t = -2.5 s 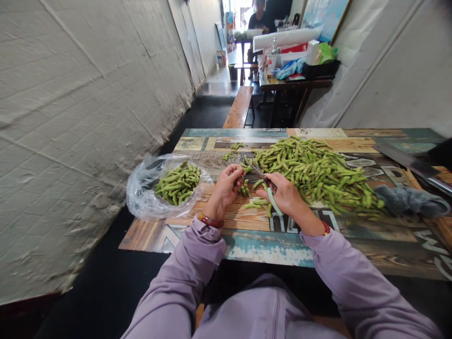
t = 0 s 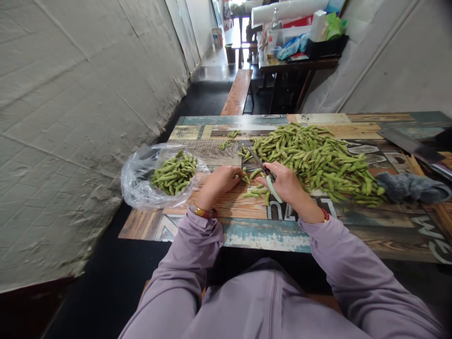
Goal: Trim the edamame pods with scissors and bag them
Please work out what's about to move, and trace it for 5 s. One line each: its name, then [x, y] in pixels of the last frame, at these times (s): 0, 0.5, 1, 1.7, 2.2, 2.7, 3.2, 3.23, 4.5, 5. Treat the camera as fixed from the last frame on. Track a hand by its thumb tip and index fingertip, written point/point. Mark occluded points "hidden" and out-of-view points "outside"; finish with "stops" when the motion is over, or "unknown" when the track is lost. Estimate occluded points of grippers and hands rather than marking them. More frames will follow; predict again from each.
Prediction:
green edamame pod: [245, 177] [232, 162] [235, 161] [235, 163] [235, 164] [236, 168] [237, 167] [237, 167] [241, 163] [243, 163]
left hand: [239, 180]/[244, 180] [242, 162]/[239, 163] [244, 163]/[244, 162] [247, 165]/[237, 165] [249, 164]/[245, 167] [253, 168]/[251, 170] [252, 169]/[250, 170] [252, 169]/[250, 170] [246, 162]/[239, 164] [245, 161]/[239, 165]

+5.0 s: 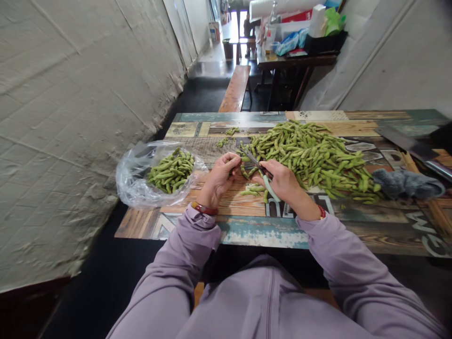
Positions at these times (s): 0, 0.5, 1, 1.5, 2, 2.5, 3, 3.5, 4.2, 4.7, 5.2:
small green edamame pod: hidden [230, 179] [233, 176] [232, 162] [231, 161] [231, 161] [233, 162] [243, 168] [243, 168] [231, 164] [232, 164]
left hand: [244, 159]/[237, 163] [228, 157]/[224, 158] [233, 178]/[232, 178] [241, 162]/[239, 166] [242, 162]/[238, 162] [246, 163]/[242, 166] [247, 163]/[242, 166] [257, 169]/[250, 171] [257, 170]/[252, 170] [246, 164]/[244, 163] [248, 165]/[247, 164]

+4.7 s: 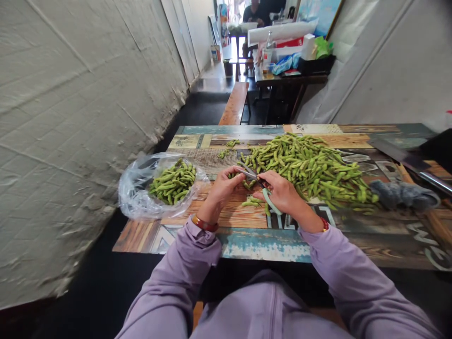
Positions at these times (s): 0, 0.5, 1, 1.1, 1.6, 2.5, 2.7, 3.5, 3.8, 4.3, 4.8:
left hand: [249, 176]/[246, 175] [250, 176]/[249, 176] [251, 178]/[250, 178] [251, 178]/[249, 178] [250, 179]/[245, 180] [252, 178]/[247, 178] [253, 178]/[248, 178] [236, 168]/[233, 171] [239, 174]/[241, 174] [248, 184]/[245, 182] [239, 187]/[239, 187]

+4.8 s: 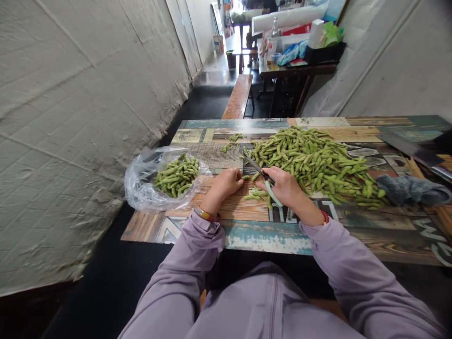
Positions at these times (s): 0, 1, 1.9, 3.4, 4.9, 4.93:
green edamame pod: [244, 177] [238, 169] [240, 170] [243, 165] [236, 167] [237, 167]
left hand: [241, 181]/[241, 181] [250, 167]/[248, 170] [253, 170]/[253, 171] [244, 163]/[237, 167] [237, 159]/[235, 165] [237, 159]/[235, 165]

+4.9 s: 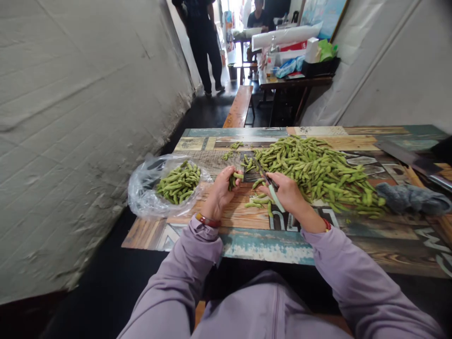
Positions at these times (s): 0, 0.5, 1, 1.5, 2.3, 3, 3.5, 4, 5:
scissors with pale green handles: [268, 182] [273, 182] [274, 182] [273, 180] [273, 181] [245, 170] [230, 163] [221, 155] [233, 164]
clear plastic bag of edamame: [170, 186] [170, 186] [170, 186] [168, 185] [203, 172] [203, 171] [201, 172] [197, 175] [206, 178]
left hand: [239, 167]/[237, 173] [200, 165]/[198, 166] [194, 174]/[197, 167] [200, 164]/[200, 166] [184, 179]/[170, 170] [191, 181]/[175, 167] [191, 182]/[175, 168] [188, 183]/[173, 169] [195, 184]/[178, 165]

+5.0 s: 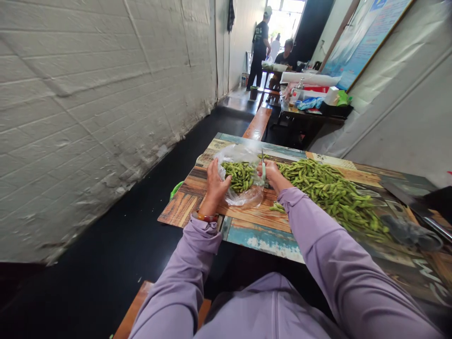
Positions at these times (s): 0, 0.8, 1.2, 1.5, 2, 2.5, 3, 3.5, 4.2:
scissors with pale green handles: [263, 169] [282, 175] [316, 199] [329, 205] [337, 207] [334, 204] [325, 203] [301, 187] [306, 187]
clear plastic bag of edamame: [239, 174] [241, 174] [237, 169] [230, 166] stops
left hand: [228, 178]/[218, 158] [237, 179]/[231, 161] [248, 190]/[250, 181] [242, 181]/[243, 172] [286, 211]/[291, 202] unknown
right hand: [252, 166]/[256, 165] [271, 168]/[276, 170] [310, 194]/[306, 193] [325, 199]/[318, 198] [338, 199]/[325, 198] [333, 197]/[323, 197] [325, 195]/[315, 196] [299, 181]/[292, 182] [301, 183]/[294, 183]

